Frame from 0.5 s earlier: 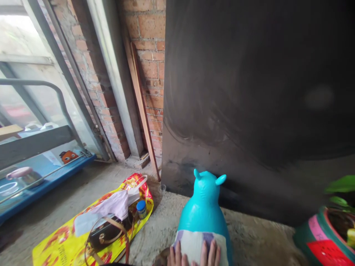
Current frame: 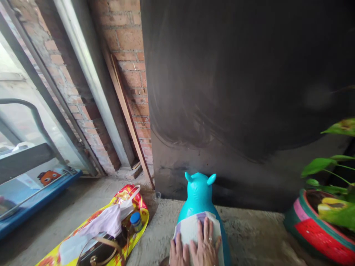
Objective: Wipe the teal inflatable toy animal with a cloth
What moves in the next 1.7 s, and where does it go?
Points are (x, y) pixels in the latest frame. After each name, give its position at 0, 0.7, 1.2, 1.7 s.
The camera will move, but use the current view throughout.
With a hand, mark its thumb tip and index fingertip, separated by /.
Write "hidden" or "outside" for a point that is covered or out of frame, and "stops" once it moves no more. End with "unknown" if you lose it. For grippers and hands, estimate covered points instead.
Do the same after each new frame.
white and purple cloth: (192, 239) (198, 232) (201, 236) (202, 236)
left hand: (188, 249)/(183, 238) (191, 234)/(184, 222) (196, 245)/(190, 227) (203, 245)/(195, 224)
right hand: (196, 240)/(199, 223) (205, 225)/(208, 213) (209, 235)/(216, 225) (213, 226)/(218, 217)

